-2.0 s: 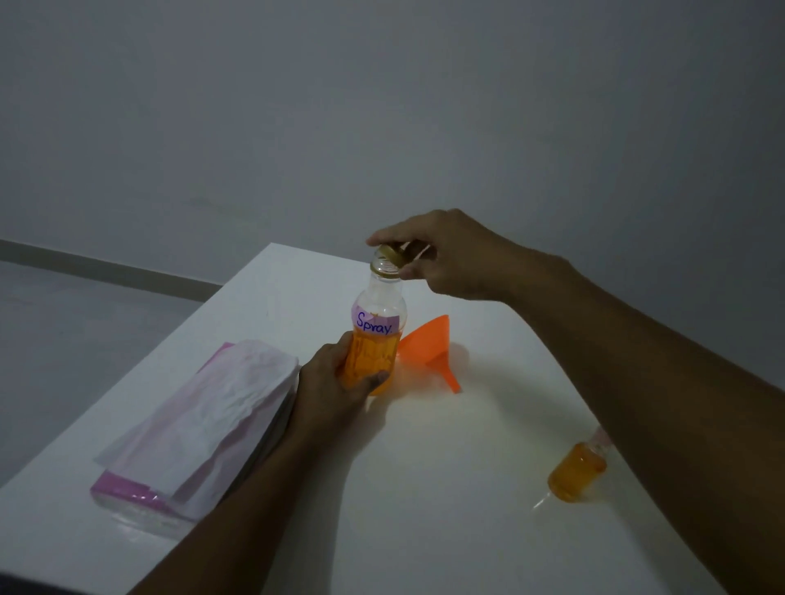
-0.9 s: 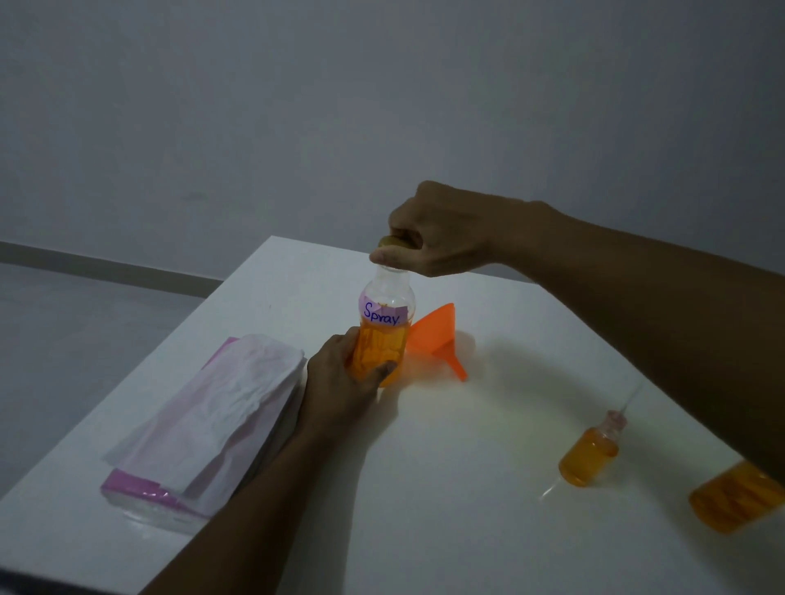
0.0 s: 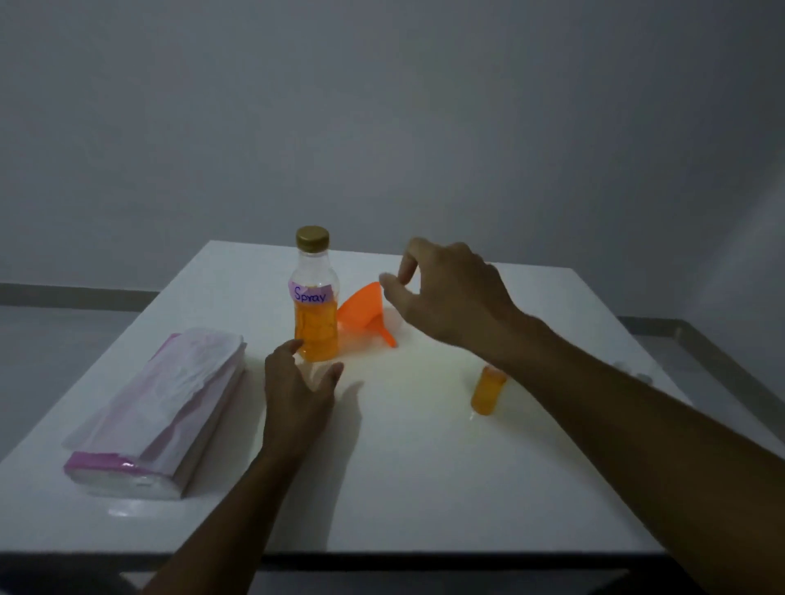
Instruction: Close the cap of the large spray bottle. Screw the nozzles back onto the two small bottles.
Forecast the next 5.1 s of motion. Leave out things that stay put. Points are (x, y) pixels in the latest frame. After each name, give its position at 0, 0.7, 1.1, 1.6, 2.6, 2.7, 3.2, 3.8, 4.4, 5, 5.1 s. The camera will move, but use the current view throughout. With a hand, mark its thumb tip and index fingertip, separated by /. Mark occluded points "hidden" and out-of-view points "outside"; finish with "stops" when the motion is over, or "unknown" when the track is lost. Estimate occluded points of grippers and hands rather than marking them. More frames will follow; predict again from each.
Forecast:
small slim spray bottle: (488, 390) (488, 390) (476, 378) (433, 374) (453, 396) (457, 397) (454, 395) (452, 399) (459, 404) (433, 386) (420, 384)
pink spray nozzle with tube: (512, 360) (512, 360) (513, 353) (523, 355) (489, 385) (493, 385) (496, 379) (496, 385) (497, 395) (449, 361) (429, 360)
clear pinkish nozzle cover: hidden hidden hidden hidden hidden hidden (508, 373) (510, 380) (510, 392) (454, 351) (432, 350)
left hand: (343, 363)/(305, 338) (507, 408)/(477, 363) (491, 386)/(477, 361) (453, 381)/(436, 353) (477, 406)/(466, 375) (480, 407)/(469, 377) (480, 407)/(467, 376) (478, 410)/(466, 378) (477, 414)/(477, 385) (455, 391)/(441, 365) (439, 392)/(424, 366)
right hand: (382, 276)/(405, 279) (524, 372)/(531, 358) (503, 350)/(514, 346) (516, 358)/(512, 342) (485, 371)/(504, 385) (488, 370)/(505, 380) (488, 392)/(490, 361) (489, 386)/(493, 368) (490, 394)/(491, 396) (495, 387)/(493, 364) (497, 399)/(495, 367)

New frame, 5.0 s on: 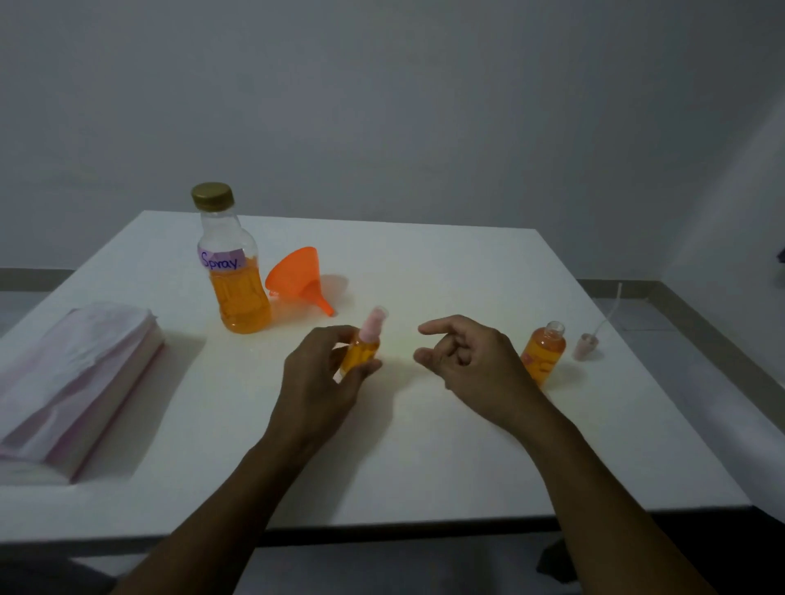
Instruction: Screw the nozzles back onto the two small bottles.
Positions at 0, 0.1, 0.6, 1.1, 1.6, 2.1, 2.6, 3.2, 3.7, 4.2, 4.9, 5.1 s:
small slim spray bottle: (359, 355) (346, 353) (320, 364) stops
small spray bottle with printed marks: (542, 353) (542, 353) (542, 353) (542, 353) (540, 355) (432, 364) (402, 361) (421, 374) (426, 373) stops
pink spray nozzle with tube: (372, 328) (351, 327) (317, 334) stops
pale pink spray nozzle with long tube: (586, 345) (586, 345) (586, 345) (586, 345) (596, 344) (535, 325) (523, 323) (462, 352) (466, 353) (464, 362) (474, 359) (472, 358)
clear nozzle cover: hidden hidden hidden hidden hidden hidden hidden (473, 347) (479, 347) (483, 350) (489, 355) (487, 356)
clear pinkish nozzle cover: (377, 317) (353, 316) (316, 322) stops
left hand: (378, 359)/(365, 332) (361, 360)/(347, 334) (349, 386)/(302, 332) (467, 390)/(467, 351) (557, 370)/(537, 345) (441, 384)/(430, 347) (417, 378)/(402, 340) (427, 391)/(423, 350) (430, 391)/(427, 351) (430, 396)/(429, 354) (436, 393)/(439, 350) (431, 389)/(434, 347)
right hand: (418, 353)/(421, 328) (423, 365)/(424, 332) (442, 403)/(438, 387) (559, 410)/(552, 409) (590, 337)/(601, 339) (522, 338)/(530, 310) (514, 335)/(516, 306) (451, 367)/(456, 343) (455, 374)/(461, 342) (463, 341)/(474, 364) (457, 355)/(475, 371) (452, 340)/(474, 378)

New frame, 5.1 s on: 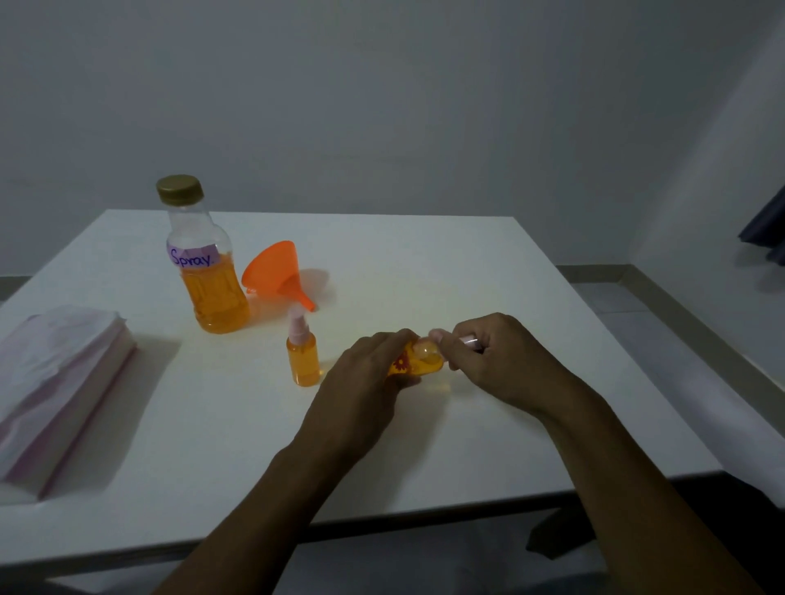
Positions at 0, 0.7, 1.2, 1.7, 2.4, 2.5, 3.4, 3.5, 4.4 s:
small spray bottle with printed marks: (413, 359) (405, 352) (406, 364) (401, 361) (414, 361) (414, 360) (401, 368) (395, 373) (195, 349)
pale pink spray nozzle with long tube: (456, 345) (433, 331) (417, 321) (409, 324) (425, 328) (423, 330) (432, 345) (427, 352) (177, 305)
clear nozzle cover: (471, 342) (447, 322) (513, 299) (520, 297) (531, 302) (528, 303) (445, 336) (438, 345) (176, 291)
left hand: (417, 379)/(418, 336) (410, 378)/(412, 327) (433, 380)/(417, 292) (422, 351)/(416, 294) (441, 346)/(434, 312) (440, 347)/(433, 306) (430, 384)/(420, 342) (426, 389)/(419, 345) (215, 323)/(175, 297)
right hand: (436, 329)/(459, 365) (451, 312)/(443, 318) (516, 294)/(509, 296) (521, 293)/(515, 292) (531, 296)/(528, 292) (529, 297)/(525, 293) (446, 342)/(432, 328) (439, 343)/(427, 334) (296, 333)/(313, 302)

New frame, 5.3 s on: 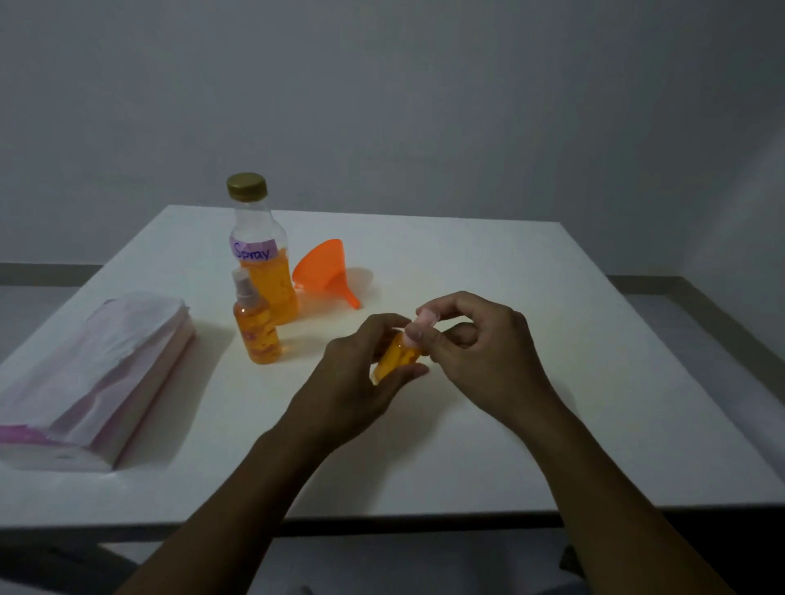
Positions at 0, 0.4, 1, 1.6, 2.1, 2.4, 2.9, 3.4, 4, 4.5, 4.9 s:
small slim spray bottle: (396, 357) (417, 357) (422, 348) (413, 343) (407, 344) (416, 356) (406, 353) (348, 360) (253, 380) stops
pink spray nozzle with tube: (416, 331) (439, 339) (433, 314) (426, 312) (423, 312) (443, 333) (438, 332) (365, 326) (243, 348) stops
clear pinkish nozzle cover: (427, 319) (456, 329) (549, 287) (568, 282) (525, 294) (471, 313) (452, 324) (372, 313) (240, 337) stops
left hand: (431, 376)/(414, 320) (443, 368)/(444, 333) (445, 345)/(445, 285) (437, 322)/(441, 299) (439, 337)/(425, 324) (445, 372)/(439, 336) (431, 359)/(427, 328) (375, 361)/(362, 325) (270, 371)/(255, 352) (240, 371)/(199, 324) (167, 379)/(174, 351)
right hand: (414, 326)/(424, 315) (451, 316)/(445, 322) (544, 287)/(541, 283) (561, 281)/(557, 282) (517, 297)/(516, 280) (473, 321)/(471, 297) (451, 328)/(452, 307) (409, 339)/(410, 292) (389, 403)/(376, 372) (387, 402)/(372, 376) (351, 389)/(335, 369)

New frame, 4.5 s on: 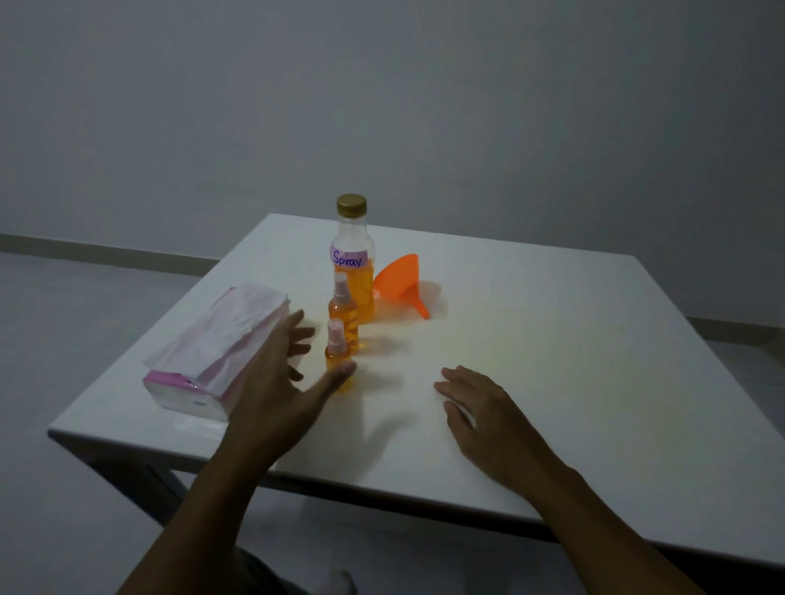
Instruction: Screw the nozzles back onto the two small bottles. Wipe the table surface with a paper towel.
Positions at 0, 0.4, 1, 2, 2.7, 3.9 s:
white paper towel: (221, 335) (221, 335) (247, 319) (377, 450) (582, 343) (494, 345)
left hand: (338, 355)/(307, 314) (281, 354)/(288, 333) (232, 336)/(218, 330) (391, 411)/(412, 406) (450, 377)/(444, 342) (437, 372)/(433, 353)
right hand: (448, 405)/(436, 380) (418, 387)/(406, 368) (394, 391)/(378, 382) (399, 448)/(395, 405) (584, 340)/(584, 341) (498, 362)/(492, 336)

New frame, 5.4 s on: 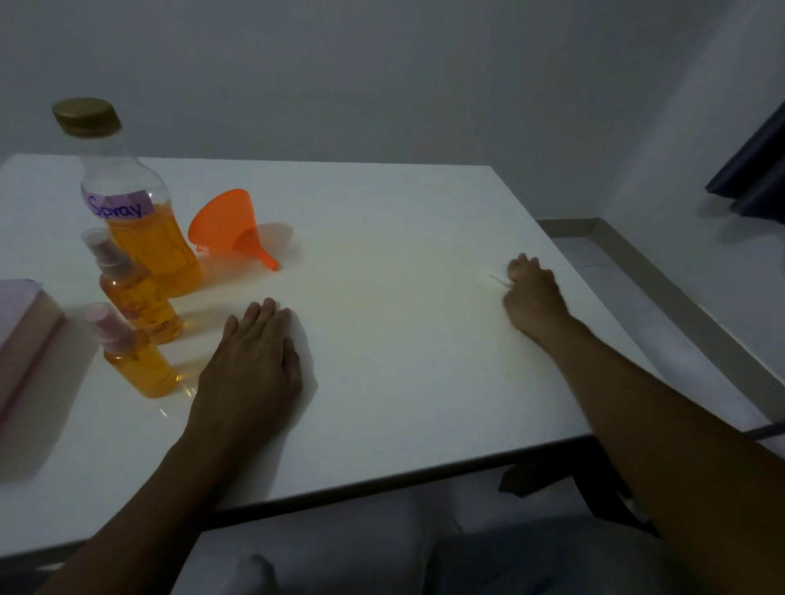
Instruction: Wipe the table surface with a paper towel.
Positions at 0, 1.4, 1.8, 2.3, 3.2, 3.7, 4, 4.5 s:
white paper towel: (505, 277) (398, 364) (436, 326) (490, 320) (417, 282) (523, 291) (431, 351) (718, 375)
left hand: (288, 340)/(279, 308) (283, 345)/(271, 310) (285, 345)/(274, 310) (283, 346)/(272, 313) (287, 342)/(277, 308) (284, 345)/(278, 310) (285, 346)/(280, 312) (532, 385)/(539, 345)
right hand: (515, 292)/(505, 260) (457, 363)/(400, 338) (447, 358)/(407, 316) (507, 350)/(473, 304) (390, 295)/(370, 257) (546, 317)/(507, 269) (454, 375)/(399, 324) (749, 427)/(728, 375)

